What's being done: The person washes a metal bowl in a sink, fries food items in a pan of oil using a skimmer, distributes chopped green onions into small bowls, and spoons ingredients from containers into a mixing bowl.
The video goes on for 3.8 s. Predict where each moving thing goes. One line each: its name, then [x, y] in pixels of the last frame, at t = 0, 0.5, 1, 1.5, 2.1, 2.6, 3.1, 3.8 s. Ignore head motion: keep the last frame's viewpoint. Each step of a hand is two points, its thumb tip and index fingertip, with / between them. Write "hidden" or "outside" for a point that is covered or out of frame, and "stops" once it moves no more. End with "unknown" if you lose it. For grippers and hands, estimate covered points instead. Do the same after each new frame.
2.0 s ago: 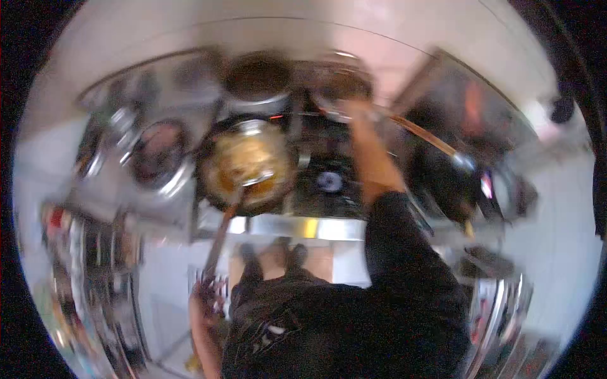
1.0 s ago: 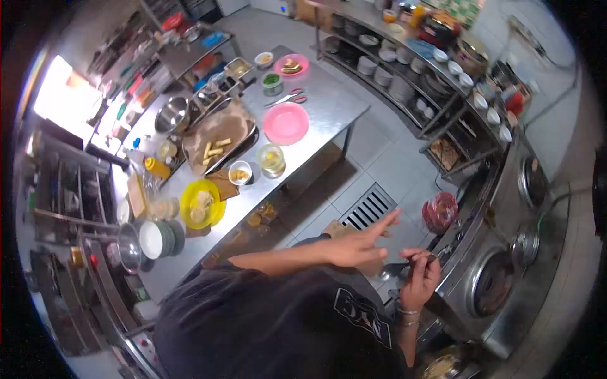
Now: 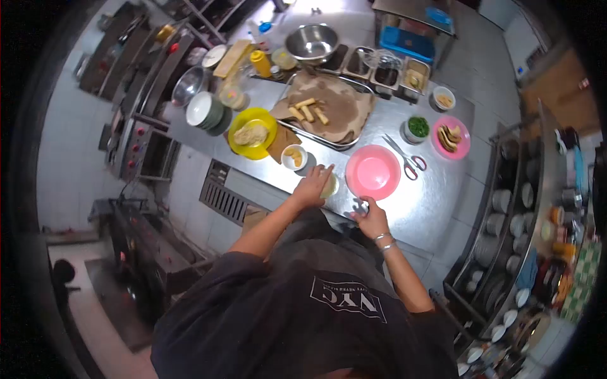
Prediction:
clear plastic oil container: [326, 185] [324, 208] [327, 207] [328, 204] [335, 211] [277, 226] [188, 182] [171, 99]
round plastic lid: [327, 183] [324, 205] [326, 203] [322, 201] [337, 164] stops
metal spoon: [360, 207] hidden hidden hidden hidden hidden [175, 189] [153, 90]
left hand: [325, 203]/[331, 166] [316, 216]/[334, 187] [323, 220]/[333, 194] [311, 211]/[334, 196] [328, 151]/[335, 162] [230, 243]/[263, 207] [173, 202]/[170, 170] [163, 105]/[155, 94]
right hand: [354, 214]/[362, 201] [318, 215]/[336, 189] [320, 203]/[337, 198] [310, 201]/[338, 198] [313, 212]/[342, 210] [245, 242]/[271, 218] [169, 195]/[174, 167] [154, 83]/[158, 86]

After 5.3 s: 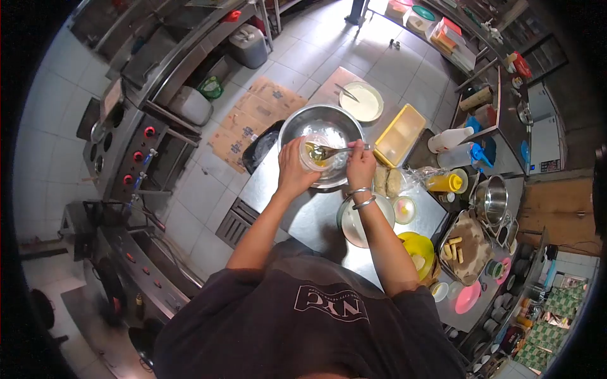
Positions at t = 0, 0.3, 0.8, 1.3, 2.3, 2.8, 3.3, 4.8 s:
clear plastic oil container: [316, 154] [302, 151] [303, 152] [304, 155] [335, 183] [446, 291] [488, 318] [516, 276]
metal spoon: [337, 151] [351, 141] [333, 143] [338, 149] [397, 197] [448, 294] [487, 324] [517, 281]
rectangular steel sauce pan: [504, 229] [504, 229] [504, 229] [504, 229] [504, 229] [504, 229] [504, 229] [506, 217]
left hand: [317, 169]/[303, 138] [308, 168]/[289, 137] [308, 168]/[289, 137] [309, 172]/[290, 142] [348, 205]/[332, 165] [441, 306]/[459, 280] [511, 259]/[517, 250] [534, 221]/[531, 215]
right hand: [357, 141]/[349, 147] [375, 135]/[363, 141] [343, 148]/[343, 147] [363, 139]/[350, 146] [403, 212]/[409, 206] [454, 297]/[454, 292] [486, 325]/[487, 325] [518, 278]/[521, 277]

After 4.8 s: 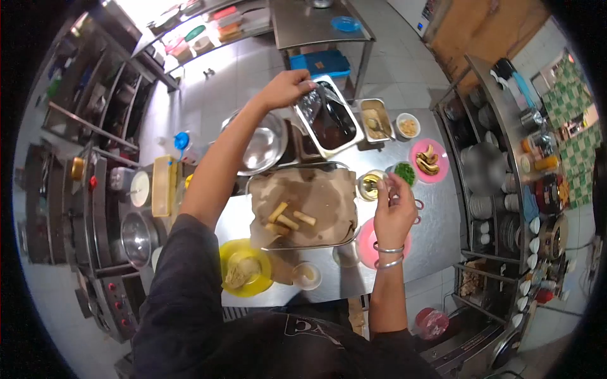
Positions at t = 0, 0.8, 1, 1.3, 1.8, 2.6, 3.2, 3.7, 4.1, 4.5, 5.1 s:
metal spoon: [387, 189] [120, 267] [118, 263] [127, 266] [121, 250] [118, 257] [125, 243] [111, 257] [125, 254] [124, 243] [110, 259]
rectangular steel sauce pan: [328, 117] [114, 284] [108, 281] [105, 278] [109, 270] [107, 265] stops
left hand: [313, 87]/[306, 88] [111, 269]/[113, 272] [102, 275]/[104, 278] [101, 276]/[103, 280] [105, 271]/[108, 274] [102, 265]/[104, 267] stops
right hand: [380, 185]/[391, 176] [123, 269]/[127, 267] [117, 266]/[123, 266] [123, 258]/[127, 261] [120, 241]/[123, 244] [117, 254]/[121, 252] [125, 236]/[128, 237] [113, 255]/[114, 253] [122, 248]/[126, 248] [124, 237]/[127, 238] [112, 257]/[113, 255]

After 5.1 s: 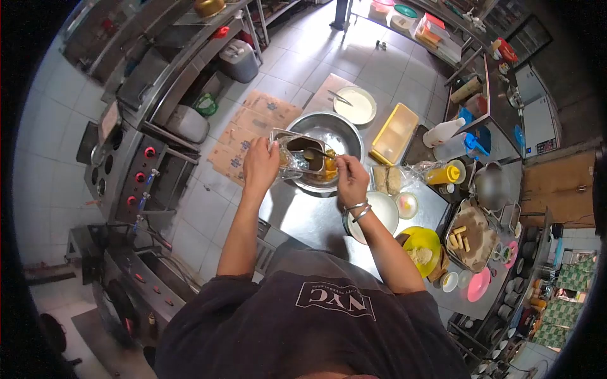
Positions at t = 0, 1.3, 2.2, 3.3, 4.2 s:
metal spoon: [324, 156] [326, 159] [349, 152] [325, 167] [347, 156]
rectangular steel sauce pan: [299, 153] [301, 155] [280, 156] [299, 160] [270, 161]
left hand: [276, 143]/[268, 148] [278, 145]/[270, 149] [255, 150]/[249, 155] [277, 153]/[268, 157] [240, 162]/[239, 172]
right hand: [343, 161]/[342, 159] [338, 166]/[338, 162] [370, 150]/[364, 153] [336, 161]/[332, 163] [356, 160]/[357, 155]

